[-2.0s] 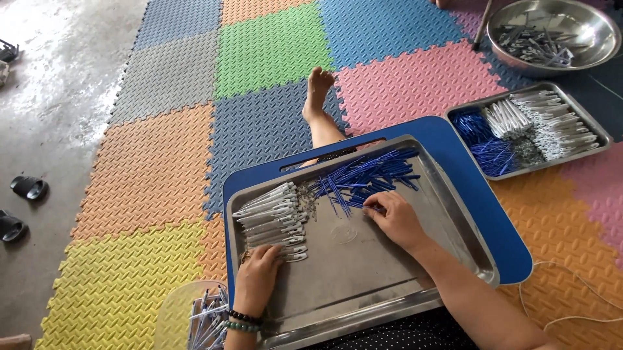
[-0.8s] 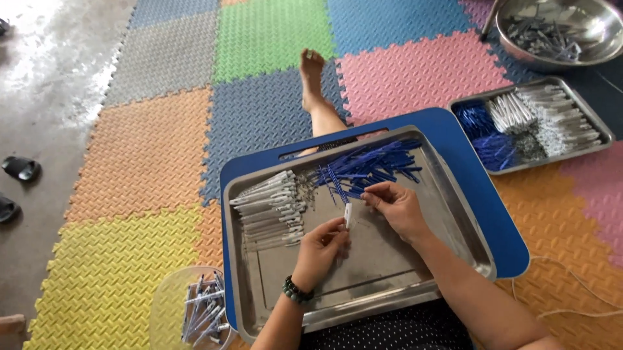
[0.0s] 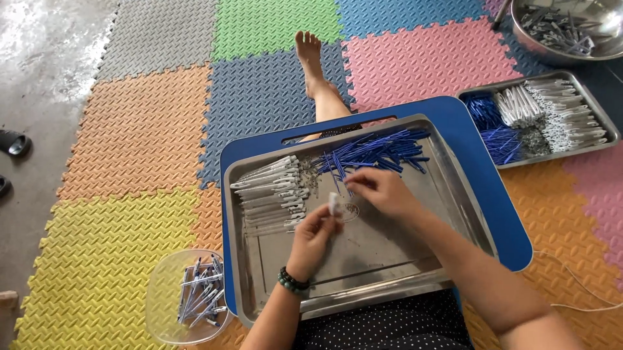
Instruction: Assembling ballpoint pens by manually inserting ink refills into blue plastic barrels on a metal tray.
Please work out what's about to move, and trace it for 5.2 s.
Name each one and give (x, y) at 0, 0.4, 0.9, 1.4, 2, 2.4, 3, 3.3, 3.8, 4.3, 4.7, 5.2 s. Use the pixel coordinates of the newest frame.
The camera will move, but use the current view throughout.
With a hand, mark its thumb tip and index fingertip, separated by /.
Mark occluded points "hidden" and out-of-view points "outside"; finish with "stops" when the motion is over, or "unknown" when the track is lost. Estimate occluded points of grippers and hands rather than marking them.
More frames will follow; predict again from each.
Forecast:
white pen barrel: (334, 209) (321, 202) (332, 206) (333, 208) (328, 208) (325, 211) (331, 211) (333, 212) (340, 212) stops
thin blue ink refill: hidden hidden (344, 165) (337, 184) hidden hidden hidden hidden hidden hidden hidden hidden
blue pen plunger: hidden hidden hidden hidden hidden (362, 183) (357, 184) (346, 191) (355, 190) (357, 190) (354, 196) hidden
left hand: (332, 217)/(335, 204) (319, 213)/(322, 199) (329, 218)/(332, 202) (330, 219)/(334, 203) (330, 219)/(318, 191) (325, 216)/(300, 184) (334, 224)/(316, 191) (335, 224)/(330, 197) (335, 225)/(339, 205) (334, 224)/(338, 212) (336, 223)/(339, 214) (338, 226)/(340, 217)
right hand: (351, 188)/(349, 185) (334, 175)/(328, 157) (346, 167)/(348, 152) (347, 185)/(341, 166) (369, 181)/(367, 178) (371, 184)/(371, 180) (358, 191)/(353, 186) (357, 193)/(350, 189) (358, 188)/(359, 178) (363, 183)/(362, 184) (356, 193)/(355, 197) (356, 197)/(354, 201)

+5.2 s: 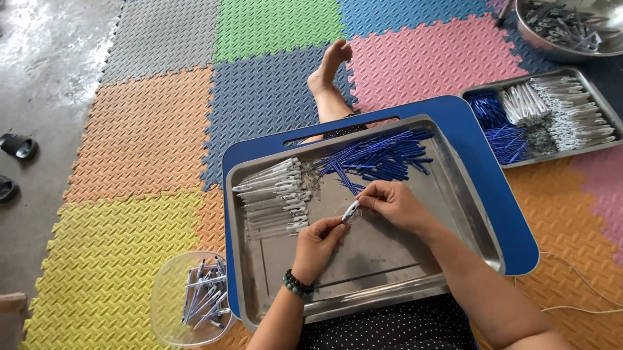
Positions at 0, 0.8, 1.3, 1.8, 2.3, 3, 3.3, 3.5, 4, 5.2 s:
white pen barrel: (348, 214) (174, 277) hidden hidden hidden hidden hidden hidden hidden hidden
white pen barrel: hidden hidden hidden hidden hidden (300, 203) (345, 213) (345, 214) (342, 216) (338, 214)
white pen barrel: hidden (280, 229) (280, 229) (280, 229) (280, 229) (307, 222) (291, 246) stops
left hand: (342, 228)/(344, 219) (173, 290)/(170, 288) (241, 274)/(245, 271) (286, 293)/(285, 293) (293, 230)/(290, 218) (303, 207)/(302, 198) (341, 219)/(347, 206) (341, 222)/(347, 208) (336, 223)/(343, 210) (336, 222)/(340, 205)
right hand: (360, 199)/(358, 202) (319, 284)/(321, 284) (377, 259)/(371, 253) (348, 215)/(343, 211) (363, 227)/(358, 223) (363, 210)/(354, 199) (357, 189)/(356, 179) (349, 197)/(350, 188) (350, 202)/(347, 199) (347, 177)/(347, 159)

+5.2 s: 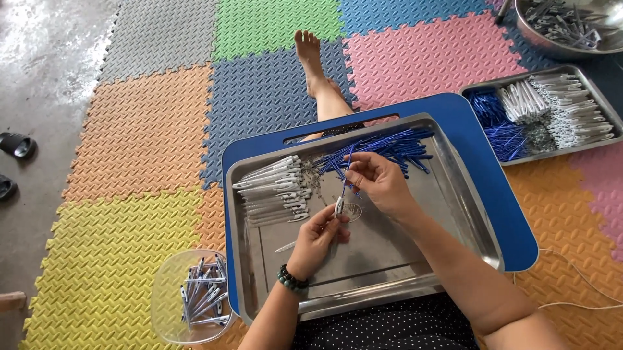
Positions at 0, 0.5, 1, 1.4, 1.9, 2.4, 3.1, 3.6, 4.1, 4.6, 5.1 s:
blue pen plunger: hidden (371, 176) (357, 178) (352, 185) (353, 192) (353, 195) (355, 196) (358, 189) hidden hidden hidden
right hand: (347, 175)/(347, 158) (379, 182)/(380, 178) (360, 187)/(362, 150) (353, 190)/(354, 169) (358, 185)/(355, 177) (361, 188)/(358, 186) (361, 190)/(357, 187) (362, 183)/(359, 190) (361, 186)/(359, 194) stops

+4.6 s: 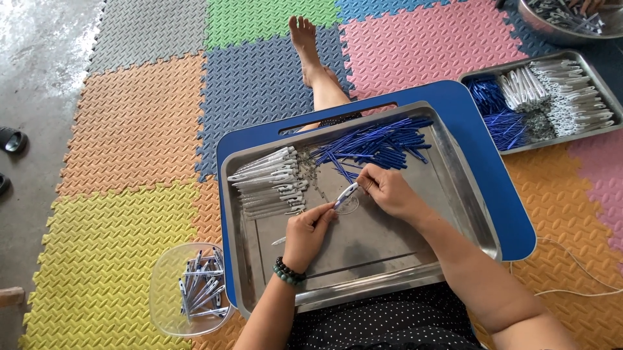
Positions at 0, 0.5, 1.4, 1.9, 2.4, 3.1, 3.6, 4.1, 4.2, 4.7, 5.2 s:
white pen barrel: (341, 199) (343, 198) (344, 198) (344, 199) (345, 198) (157, 266) hidden hidden hidden hidden hidden
white pen barrel: (281, 240) (281, 240) (281, 240) (281, 240) (281, 240) (281, 240) (312, 226) (340, 198) (337, 198) (328, 202) (321, 198)
left hand: (331, 213)/(335, 204) (332, 211)/(335, 202) (335, 211)/(337, 201) (335, 212)/(337, 202) (336, 213)/(338, 202) (153, 280)/(141, 279) (299, 232)/(300, 216) (317, 210)/(323, 204) stops
right hand: (358, 177)/(360, 189) (360, 176)/(362, 188) (362, 170)/(365, 186) (361, 171)/(367, 191) (360, 169)/(367, 192) (335, 201)/(324, 193) (350, 184)/(346, 181) (351, 180)/(348, 179) (351, 180)/(346, 179) (347, 180)/(341, 176) (353, 180)/(347, 165)

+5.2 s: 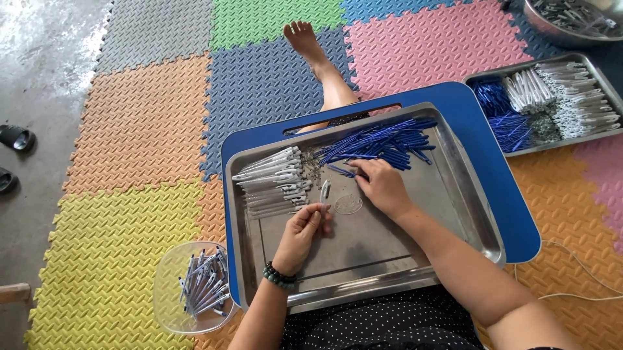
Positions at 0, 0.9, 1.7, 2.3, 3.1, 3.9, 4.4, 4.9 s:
white pen barrel: (324, 198) (340, 207) (340, 212) (340, 204) (335, 203) (346, 206) stops
blue pen plunger: hidden hidden hidden (398, 157) (357, 186) (364, 193) hidden hidden
left hand: (318, 211)/(328, 205) (328, 219)/(336, 214) (326, 223)/(334, 215) (324, 222)/(330, 210) (323, 218)/(331, 210) (326, 221)/(334, 214) (327, 220)/(335, 213) (328, 222)/(337, 217)
right hand: (357, 181)/(351, 166) (368, 168)/(368, 159) (375, 171)/(364, 157) (402, 159)/(401, 155) (364, 186)/(359, 182) (370, 186)/(367, 189) (363, 194)/(361, 202) (363, 197)/(359, 200)

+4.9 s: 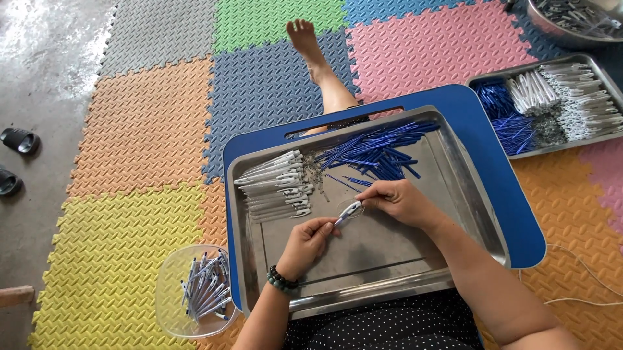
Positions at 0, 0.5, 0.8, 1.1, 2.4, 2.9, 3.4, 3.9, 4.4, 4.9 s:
white pen barrel: (283, 215) (283, 215) (283, 215) (283, 215) (294, 221) (344, 206) (345, 208) (329, 204) (347, 211) (344, 212)
thin blue ink refill: (344, 184) (344, 184) (344, 184) (344, 184) (344, 184) (344, 184) (344, 184) (352, 192) (378, 167) (350, 198)
left hand: (329, 226)/(338, 221) (332, 227)/(339, 221) (332, 227)/(339, 220) (327, 225)/(335, 217) (288, 225)/(287, 221) (336, 219)/(340, 210) (336, 219)/(342, 211) (328, 218)/(335, 209) (335, 221)/(341, 211) (334, 221)/(340, 210)
right hand: (363, 202)/(359, 204) (362, 196)/(367, 213) (360, 191)/(373, 216) (358, 188)/(372, 218) (366, 199)/(364, 194) (367, 191)/(363, 189) (363, 196)/(356, 194) (364, 192)/(368, 193) (374, 186)/(375, 171) (386, 181)/(384, 168)

